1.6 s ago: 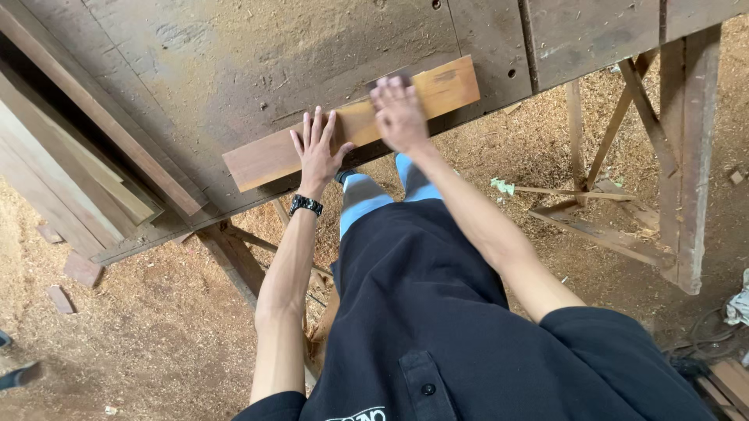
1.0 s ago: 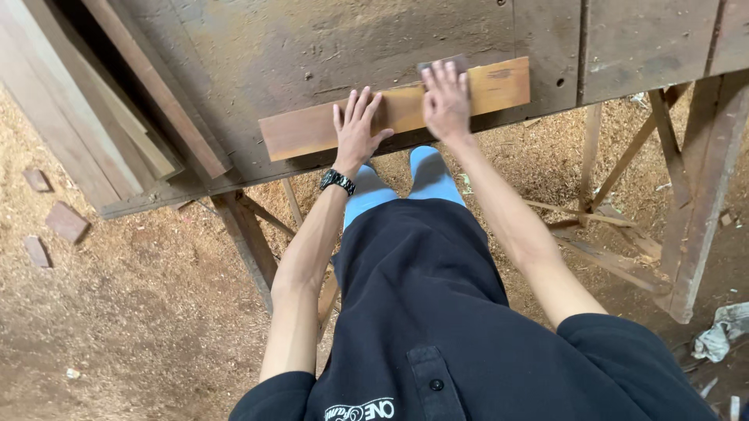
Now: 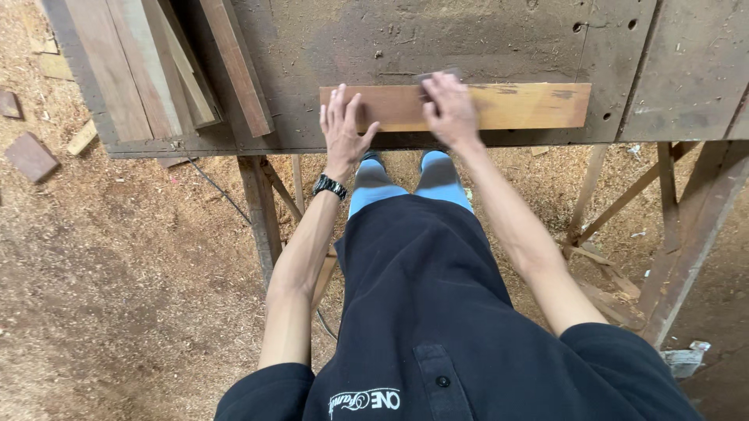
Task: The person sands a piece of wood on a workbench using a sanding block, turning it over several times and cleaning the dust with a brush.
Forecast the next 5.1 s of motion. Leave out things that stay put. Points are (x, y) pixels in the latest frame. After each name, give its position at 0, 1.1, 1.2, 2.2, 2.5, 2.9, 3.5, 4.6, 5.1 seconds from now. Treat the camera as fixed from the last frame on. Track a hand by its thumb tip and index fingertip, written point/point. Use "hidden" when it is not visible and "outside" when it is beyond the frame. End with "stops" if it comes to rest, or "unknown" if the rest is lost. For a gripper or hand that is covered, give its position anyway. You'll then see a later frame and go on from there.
orange-brown wooden plank: (455, 106) (454, 102) (454, 109) (453, 108) (466, 104) (460, 116) (468, 118) (458, 118) (458, 113)
dark square sandpaper pad: (439, 88) (368, 91) (339, 91) (405, 118) (345, 112) (476, 120) (417, 126) (605, 152) (569, 142)
left hand: (377, 127)/(355, 94) (335, 125)/(322, 108) (334, 126)/(322, 109) (317, 129)/(315, 115) (303, 124)/(316, 111) (313, 122)/(316, 113) (325, 130)/(324, 122) (334, 130)/(325, 124) (332, 121)/(329, 123)
right hand: (430, 105)/(430, 81) (359, 112)/(355, 86) (332, 115)/(324, 91) (397, 144)/(390, 122) (336, 136)/(324, 116) (457, 144)/(460, 119) (406, 149)/(402, 127) (615, 157)/(612, 148) (591, 136)/(582, 127)

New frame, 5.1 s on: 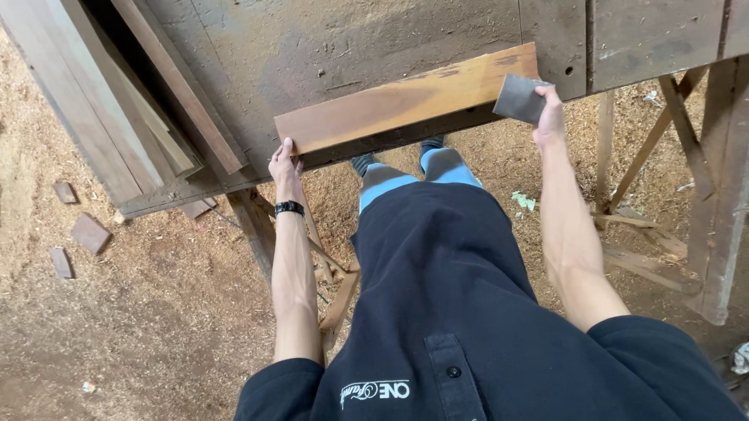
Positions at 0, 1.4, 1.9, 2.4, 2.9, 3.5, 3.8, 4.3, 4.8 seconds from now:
orange-brown wooden plank: (407, 101) (402, 85) (397, 90) (398, 89) (397, 87) (395, 89) (394, 92) (398, 87) (400, 85)
dark square sandpaper pad: (522, 99) (396, 66) (500, 49) (391, 82) (497, 51) (520, 36) (446, 73) (461, 64) (510, 42)
left hand: (286, 140)/(287, 142) (282, 121)/(274, 134) (281, 122)/(266, 126) (285, 120)/(267, 119) (280, 120)/(264, 121) (280, 122)/(265, 122) (279, 123)/(264, 122) (281, 122)/(266, 122) (284, 119)/(269, 118)
right hand: (541, 88)/(533, 80) (382, 88)/(386, 64) (490, 64)/(498, 34) (392, 102)/(386, 75) (481, 60)/(494, 31) (509, 55)/(515, 25) (440, 98)/(439, 70) (452, 83)/(456, 57) (500, 65)/(499, 37)

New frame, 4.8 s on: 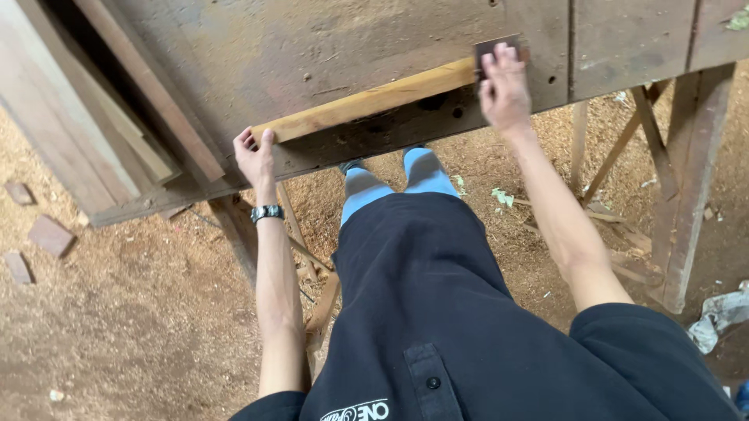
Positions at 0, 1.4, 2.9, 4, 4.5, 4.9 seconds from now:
orange-brown wooden plank: (387, 97) (366, 102) (362, 110) stops
dark square sandpaper pad: (497, 58) (297, 124) (262, 140) (274, 136) (341, 116) (254, 138)
left hand: (268, 131)/(251, 129) (228, 137)/(246, 133) (224, 152)/(239, 138) (232, 152)/(246, 142) (231, 152)/(248, 140) (226, 155)/(245, 136)
right hand: (487, 80)/(487, 53) (307, 144)/(286, 130) (279, 163)/(250, 150) (285, 160)/(265, 143) (352, 135)/(323, 118) (278, 154)/(242, 150)

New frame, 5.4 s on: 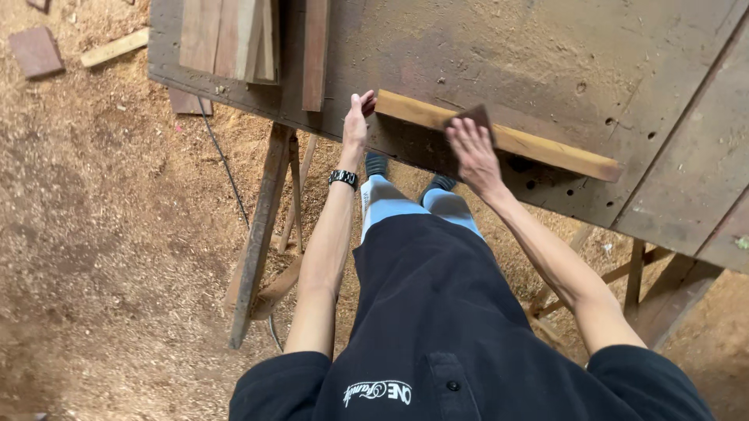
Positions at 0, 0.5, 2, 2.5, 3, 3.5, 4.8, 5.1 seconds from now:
dark square sandpaper pad: (470, 129) (439, 109) (483, 132) (601, 177) (481, 126) (606, 177) (615, 175) (627, 175)
left hand: (351, 97)/(369, 93) (365, 88)/(378, 85) (381, 100)/(384, 99) (369, 97)/(370, 97) (378, 104)/(381, 102) (372, 100)/(375, 96) stops
right hand: (469, 149)/(450, 127) (438, 133)/(423, 109) (470, 158)/(465, 130) (586, 186)/(594, 166) (471, 147)/(465, 122) (587, 185)/(596, 165) (587, 177)/(609, 166) (609, 183)/(629, 174)

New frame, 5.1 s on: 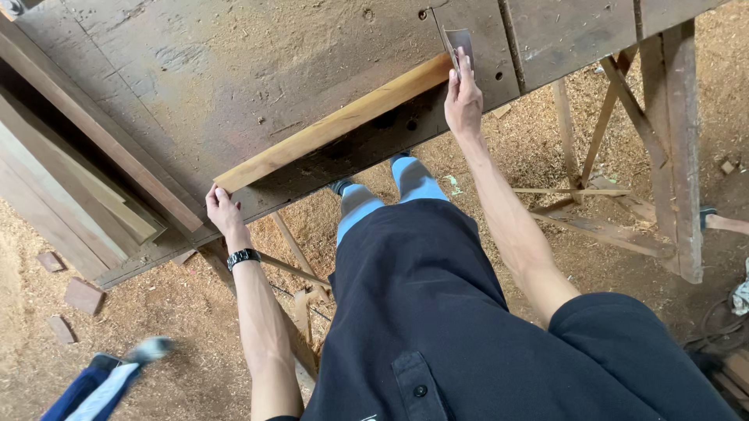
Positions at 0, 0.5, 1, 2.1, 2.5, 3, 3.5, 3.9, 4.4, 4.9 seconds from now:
orange-brown wooden plank: (339, 123) (343, 127) (346, 125) (331, 120) (330, 121) (337, 122) (331, 126) (333, 111) (325, 114) (322, 116)
dark square sandpaper pad: (460, 51) (465, 53) (466, 45) (448, 33) (442, 36) (437, 24) (412, 41) (288, 118) (371, 51) (275, 126)
left hand: (217, 189)/(220, 183) (223, 191)/(225, 185) (224, 191)/(227, 187) (225, 199)/(230, 196) (224, 199)/(228, 194) (224, 200)/(227, 196) (221, 197)/(223, 191) (223, 192)/(224, 186) stops
right hand: (452, 73)/(463, 49) (462, 69)/(466, 50) (467, 76)/(469, 66) (441, 67)/(444, 44) (438, 64)/(441, 45) (446, 48)/(448, 34) (410, 71)/(411, 48) (296, 138)/(286, 123) (373, 70)/(371, 61) (285, 142)/(274, 139)

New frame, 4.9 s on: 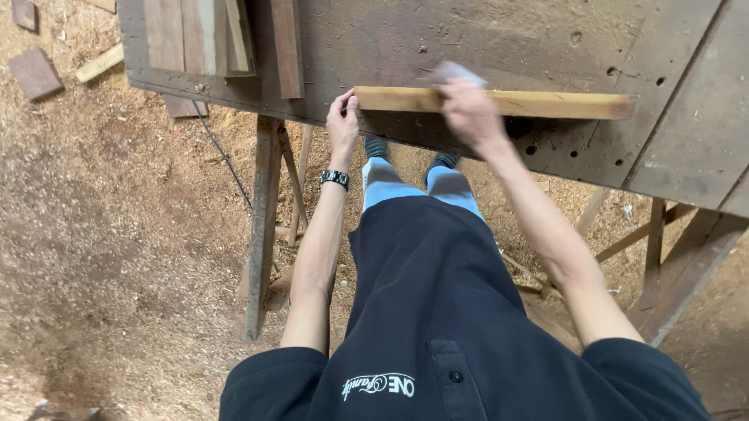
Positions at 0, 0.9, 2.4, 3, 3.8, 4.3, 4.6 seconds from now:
dark square sandpaper pad: (458, 81) (454, 81) (418, 80) (364, 77) (453, 84) (583, 95) (500, 91)
left hand: (353, 97)/(353, 90) (352, 99)/(352, 93) (325, 94)/(353, 88) (334, 93)/(357, 90) (341, 93)/(359, 87) (336, 97)/(351, 92) (334, 95)/(348, 92)
right hand: (452, 100)/(444, 90) (465, 109)/(457, 92) (434, 97)/(421, 84) (376, 88)/(374, 88) (459, 88)/(462, 95) (592, 100)/(589, 115) (499, 101)/(499, 104)

